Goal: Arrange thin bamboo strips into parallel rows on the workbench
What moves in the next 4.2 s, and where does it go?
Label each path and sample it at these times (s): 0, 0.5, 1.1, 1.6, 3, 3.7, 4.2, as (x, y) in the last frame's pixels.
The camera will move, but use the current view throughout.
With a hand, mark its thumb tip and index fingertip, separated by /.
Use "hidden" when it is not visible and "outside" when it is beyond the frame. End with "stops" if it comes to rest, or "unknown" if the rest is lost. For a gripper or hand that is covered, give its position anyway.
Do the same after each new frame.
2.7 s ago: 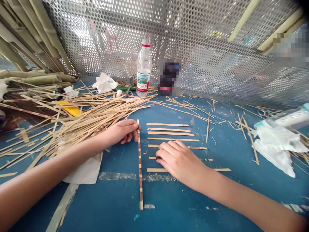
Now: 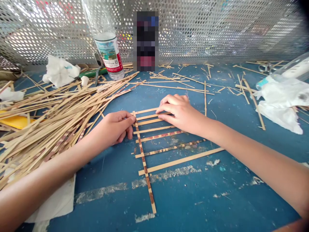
brown-banded bamboo strip: (144, 161) (143, 158) (142, 156) (142, 156) (141, 152) (139, 150) hidden
short plain bamboo strip: (151, 110) (156, 109) (153, 110) (159, 108) (158, 108) (156, 106) (153, 105)
short plain bamboo strip: (151, 117) (158, 113) stops
long plain bamboo strip: (184, 160) (184, 160) (184, 160) (184, 160) (194, 163) (192, 164) hidden
left hand: (136, 118)/(134, 127) (134, 116)/(133, 123) (129, 109)/(133, 112) (135, 171)/(142, 156) (154, 200)/(155, 181) (148, 195)/(150, 174) unknown
right hand: (159, 114)/(156, 114) (165, 109)/(163, 111) (159, 113)/(159, 113) (175, 109)/(168, 109) (181, 101)/(179, 101) (178, 103)/(176, 102) (177, 102)/(174, 102)

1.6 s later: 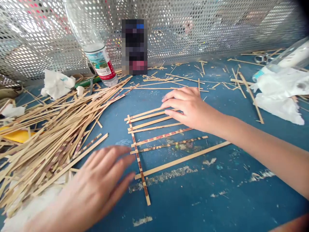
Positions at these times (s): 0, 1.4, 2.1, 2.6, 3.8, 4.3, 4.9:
brown-banded bamboo strip: (139, 159) (138, 156) (136, 154) hidden (133, 151) stops
long plain bamboo strip: (185, 159) (191, 163) (190, 164) hidden (179, 152) (180, 152) (183, 158)
left hand: (129, 176)/(137, 160) (149, 203)/(150, 184) (144, 199)/(145, 178) unknown
right hand: (167, 111)/(162, 111) (175, 102)/(173, 102) (172, 104)/(170, 103) (171, 103)/(169, 103) (172, 110)/(171, 109) (175, 106)/(174, 107) (174, 115)/(175, 116)

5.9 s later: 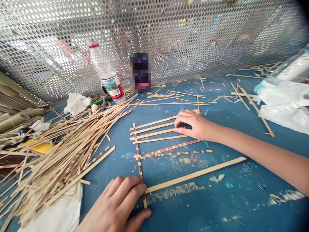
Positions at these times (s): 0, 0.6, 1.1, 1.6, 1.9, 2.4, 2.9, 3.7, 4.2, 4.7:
red-speckled bamboo strip: (169, 148) (169, 148) (169, 148) (169, 148) (169, 148) (169, 149) (167, 146) (163, 145) (163, 145) (165, 145)
right hand: (175, 129)/(178, 130) (176, 126)/(177, 128) (175, 136)/(176, 138) (172, 133)/(173, 136) (172, 132)/(172, 136) (176, 148)/(179, 144) (172, 144)/(176, 144) (168, 142)/(173, 143) stops

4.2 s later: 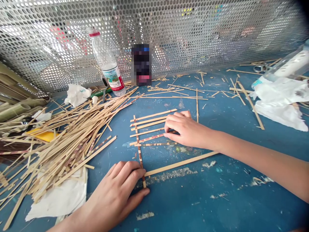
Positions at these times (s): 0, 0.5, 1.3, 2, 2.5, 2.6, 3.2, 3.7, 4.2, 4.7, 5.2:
dark-speckled bamboo strip: (168, 144) (168, 144) (161, 145) (165, 140) stops
long plain bamboo strip: (186, 162) (186, 161) (183, 162) (174, 161) (171, 158) (173, 157) (172, 153) (172, 152) (175, 144) stops
wide flat bamboo strip: (87, 160) (87, 160) (87, 160) (87, 160) (87, 160) (87, 160) (87, 160) (87, 160) (87, 160) (87, 160) (110, 145)
left hand: (145, 188)/(148, 174) (145, 189)/(148, 175) (145, 189)/(147, 174) (145, 190)/(148, 174) (146, 190)/(147, 174) (147, 189)/(148, 175) (147, 190)/(149, 175) (146, 189)/(148, 174) (136, 188)/(145, 180) (88, 139)/(89, 134) (108, 142)/(109, 144)
right hand: (166, 134)/(170, 135) (168, 133)/(172, 134) (164, 141)/(165, 144) (170, 162)/(175, 163) (165, 157)/(170, 159) (163, 156)/(169, 158) (161, 154)/(166, 154) (161, 155)/(164, 154) (162, 213)/(162, 205) (154, 202)/(161, 195) (151, 197)/(155, 187)

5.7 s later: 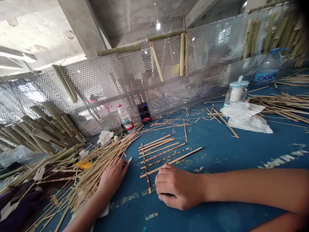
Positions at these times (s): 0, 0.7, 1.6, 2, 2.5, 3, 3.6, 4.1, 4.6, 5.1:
wide flat bamboo strip: (126, 165) (101, 172) (156, 156) (158, 156) (155, 154) (155, 155) (158, 154) (163, 158) (163, 165) (145, 153)
left hand: (129, 163)/(126, 166) (110, 151)/(112, 158) (142, 114)/(140, 108) (144, 114)/(141, 107) (141, 110)/(139, 104) (141, 108)/(135, 107) (143, 106)/(143, 109) (156, 135)/(149, 149) (155, 137)/(151, 141) (137, 134)/(131, 138)
right hand: (160, 200)/(163, 197) (158, 187)/(156, 188) (158, 173)/(159, 171) (158, 170)/(159, 170) (158, 171)/(158, 170) (157, 169)/(156, 171) (158, 167)/(160, 168) (160, 170)/(164, 172) (158, 160)/(166, 168) (157, 157)/(158, 163)

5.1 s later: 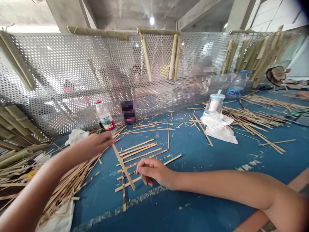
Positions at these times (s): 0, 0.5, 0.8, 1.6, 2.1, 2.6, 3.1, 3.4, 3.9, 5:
dark-speckled bamboo strip: (161, 159) (161, 159) (161, 159) (161, 159) (161, 159) (161, 159) (161, 159) (161, 159) (161, 159) (154, 163)
long plain bamboo strip: (167, 163) (167, 163) (167, 163) (167, 163) (167, 163) (167, 163) (167, 163) (153, 172) stops
long pale bamboo strip: hidden hidden hidden (52, 108) (80, 141) (138, 176) (191, 147) (180, 145) (187, 148) (177, 154)
left hand: (117, 141)/(109, 145) (46, 136)/(41, 142) (100, 148)/(94, 150) (59, 112)/(53, 109) (80, 127)/(76, 120) (141, 154)/(136, 156) (145, 166)/(142, 168) (152, 173)/(148, 171) (150, 171)/(148, 172) (150, 166)/(147, 165)
right hand: (137, 171)/(138, 176) (138, 175)/(139, 184) (139, 188)/(141, 195) (141, 223)/(146, 223) (139, 171)/(137, 174) (132, 118)/(134, 127) (169, 106)/(177, 114) (181, 115)/(183, 117) (186, 124)/(187, 124) (170, 127)/(173, 128)

